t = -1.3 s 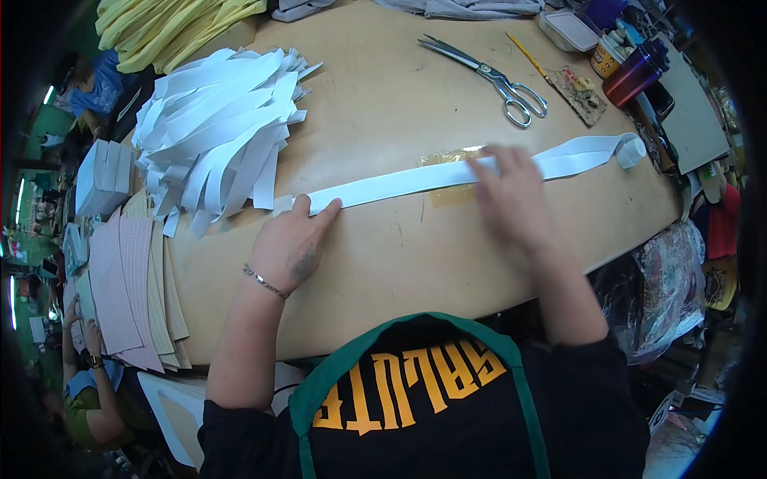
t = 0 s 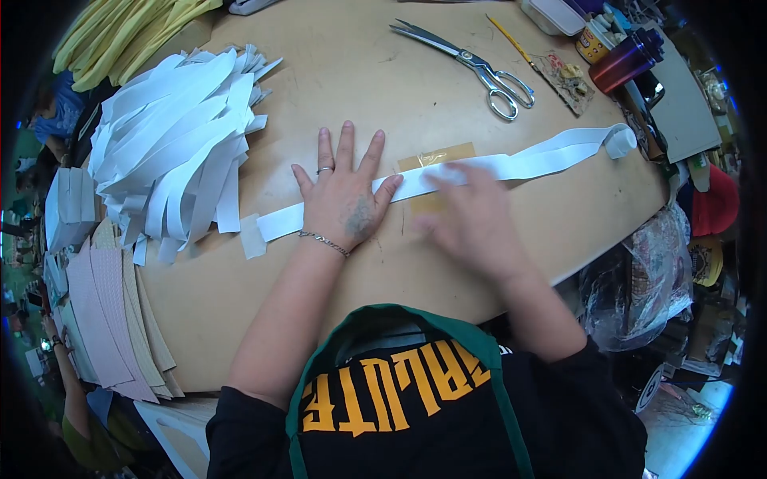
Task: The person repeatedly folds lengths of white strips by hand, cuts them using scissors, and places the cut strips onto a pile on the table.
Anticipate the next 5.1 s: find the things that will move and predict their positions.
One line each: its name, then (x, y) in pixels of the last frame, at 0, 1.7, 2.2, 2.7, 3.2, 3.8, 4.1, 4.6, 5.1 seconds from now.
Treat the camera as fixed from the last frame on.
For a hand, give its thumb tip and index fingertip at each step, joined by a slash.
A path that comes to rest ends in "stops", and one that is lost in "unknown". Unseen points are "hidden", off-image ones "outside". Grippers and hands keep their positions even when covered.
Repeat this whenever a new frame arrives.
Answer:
silver scissors: (471, 61) (465, 301) (446, 275) (448, 267) (448, 265) (474, 255) (539, 114) (486, 71) (486, 71)
long white strip with rolled end: (419, 181) hidden hidden hidden hidden (530, 181) (530, 181) (530, 181) (532, 170)
short white strip: hidden hidden hidden hidden hidden (381, 185) (378, 188) (379, 188) (302, 216)
right hand: (426, 210)/(438, 166) (476, 333)/(471, 353) (452, 305)/(458, 330) (449, 300)/(460, 331) (438, 306)/(459, 332) (486, 309)/(484, 326) (529, 167)/(549, 176) (438, 163)/(427, 141) (418, 195)/(417, 175)

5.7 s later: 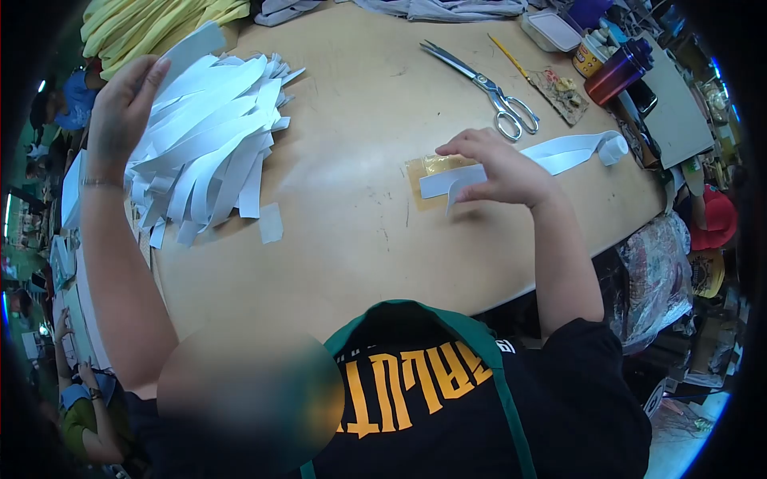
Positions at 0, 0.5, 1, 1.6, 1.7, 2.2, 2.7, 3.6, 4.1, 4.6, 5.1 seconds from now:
long white strip with rolled end: (542, 156) (551, 159) (497, 177) (517, 178) (517, 176) (508, 187) (509, 193) (506, 189) (428, 207) (482, 196) (513, 184)
left hand: (164, 71)/(159, 65) (449, 207)/(439, 185) (346, 257)/(344, 256) (351, 242)/(351, 239) (355, 234)/(355, 230) (352, 236)/(351, 232) (352, 239)/(353, 234) (344, 229)/(342, 225) (338, 227)/(334, 202) (332, 234)/(337, 211) (360, 235)/(351, 210)
right hand: (458, 196)/(443, 154) (450, 200)/(454, 190) (577, 132)/(615, 128) (613, 155)/(627, 137) (610, 162)/(624, 141) (499, 193)/(496, 173) (507, 189)/(505, 166) (517, 174)/(510, 151) (415, 174)/(409, 173) (397, 210)/(402, 203) (387, 219)/(388, 204)

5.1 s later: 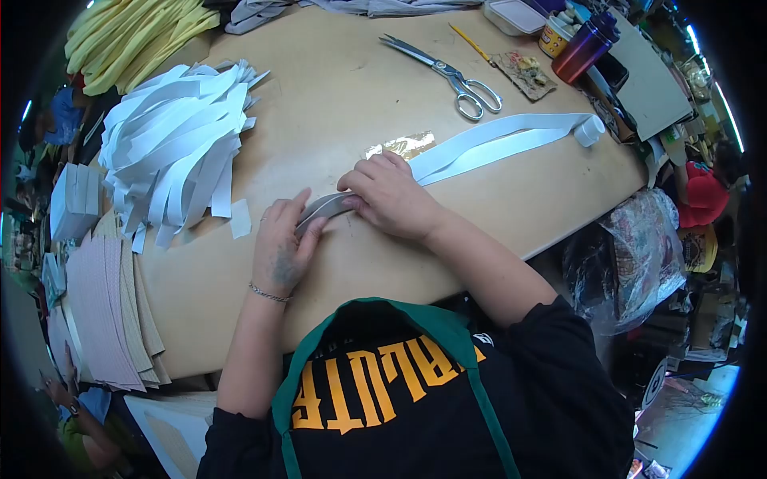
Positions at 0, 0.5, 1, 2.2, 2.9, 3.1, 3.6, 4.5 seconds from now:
long white strip with rolled end: (461, 151) (448, 183) (454, 164) (418, 175) (414, 177) (416, 176) (443, 177) (381, 164)
left hand: (322, 223)/(312, 199) (305, 221)/(304, 217) (301, 220)/(301, 218) (297, 226)/(298, 220) (308, 221)/(305, 219) (309, 222)/(308, 219) (295, 216)/(297, 212) (269, 205)/(273, 201)
right hand: (348, 205)/(347, 190) (522, 185)/(520, 168) (570, 136)/(576, 106) (323, 214)/(324, 206) (331, 211)/(329, 208) (333, 210)/(329, 209) (349, 213)/(356, 197) (286, 221)/(271, 201)

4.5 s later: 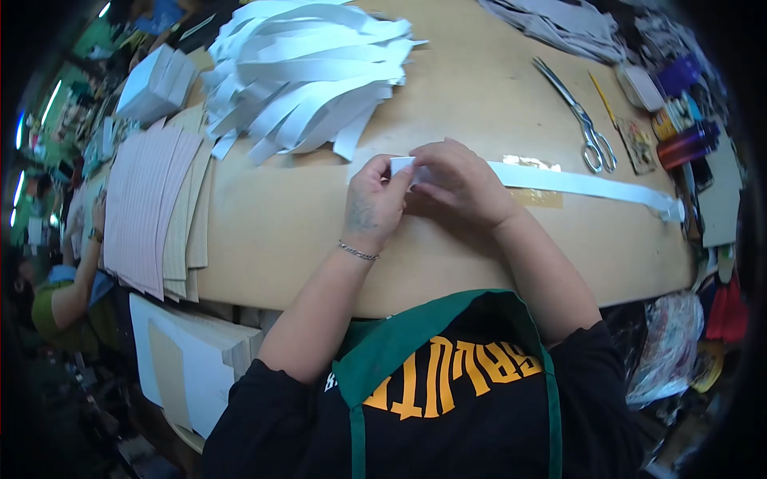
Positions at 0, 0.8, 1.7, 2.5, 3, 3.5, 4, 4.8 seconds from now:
long white strip with rolled end: (533, 178) (514, 172) (493, 167) (484, 164) (496, 164) (513, 173) (535, 169) (525, 174)
left hand: (412, 167)/(413, 165) (363, 168)/(356, 162) (367, 178)/(364, 175) (368, 176)/(370, 169) (387, 185)/(387, 175) (390, 182)/(393, 174) (407, 172)/(410, 164) (503, 186)/(501, 162)
right hand: (420, 189)/(416, 165) (405, 173)/(404, 161) (398, 173)/(393, 165) (397, 173)/(387, 165) (405, 175)/(395, 152) (532, 173)/(526, 160) stops

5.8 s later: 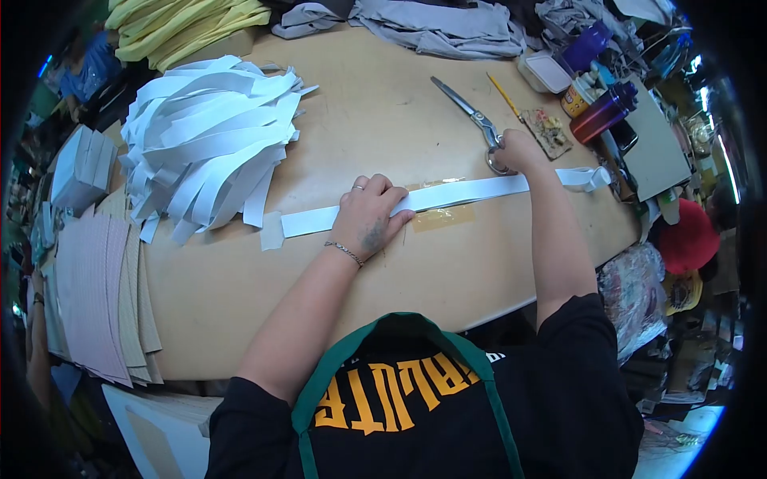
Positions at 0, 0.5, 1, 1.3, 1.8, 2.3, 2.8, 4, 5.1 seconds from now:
silver scissors: (479, 121) (498, 246) (459, 294) (452, 284) (445, 262) (443, 262) (447, 263) (488, 110) (488, 110)
long white strip with rolled end: (449, 194) (442, 196) (451, 193) (449, 194) (448, 193) (447, 194) (506, 185) (497, 185) (527, 183)
left hand: (406, 216)/(403, 197) (406, 217)/(401, 199) (406, 215)/(400, 196) (406, 216)/(401, 196) (406, 216)/(401, 196) (406, 215)/(401, 196) (407, 215)/(401, 196) (390, 209)/(405, 182) (392, 159)/(380, 133)
right hand: (499, 156)/(505, 152) (520, 286)/(500, 294) (474, 332)/(465, 348) (464, 318)/(455, 338) (449, 289)/(450, 317) (438, 295)/(452, 321) (443, 302)/(452, 322) (419, 210)/(412, 189) (459, 208)/(458, 186)

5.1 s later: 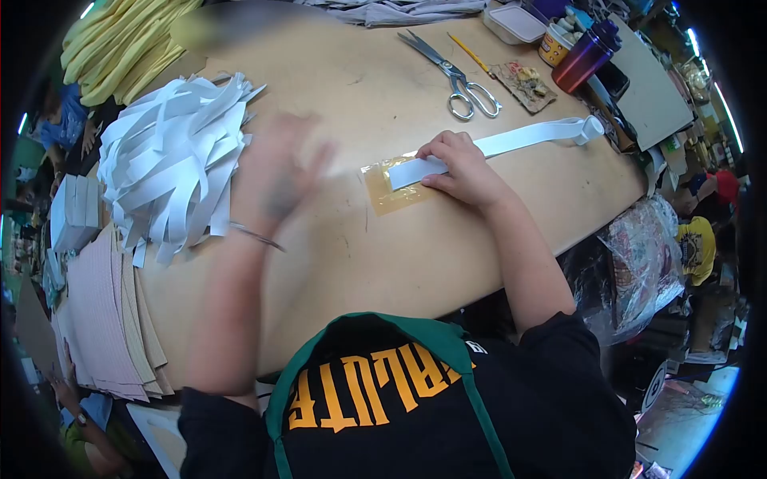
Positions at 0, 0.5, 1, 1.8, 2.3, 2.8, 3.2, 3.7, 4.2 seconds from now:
long white strip with rolled end: (501, 143) (513, 143) (422, 171) (426, 178) (419, 186) (396, 207) (395, 208) (390, 200) (382, 188)
left hand: (327, 146)/(311, 122) (412, 172)/(411, 158) (268, 285)/(270, 279) (286, 246)/(291, 238) (280, 258)/(283, 245) (285, 245)/(282, 233) (287, 245)/(289, 236) (261, 231)/(265, 228) (269, 228)/(270, 222)
right hand: (427, 182)/(421, 158) (428, 185)/(423, 150) (540, 132)/(566, 104) (578, 139)/(592, 116) (310, 253)/(294, 228) (307, 242)/(307, 229) (311, 245)/(311, 234) (410, 208)/(410, 182) (299, 243)/(287, 222)

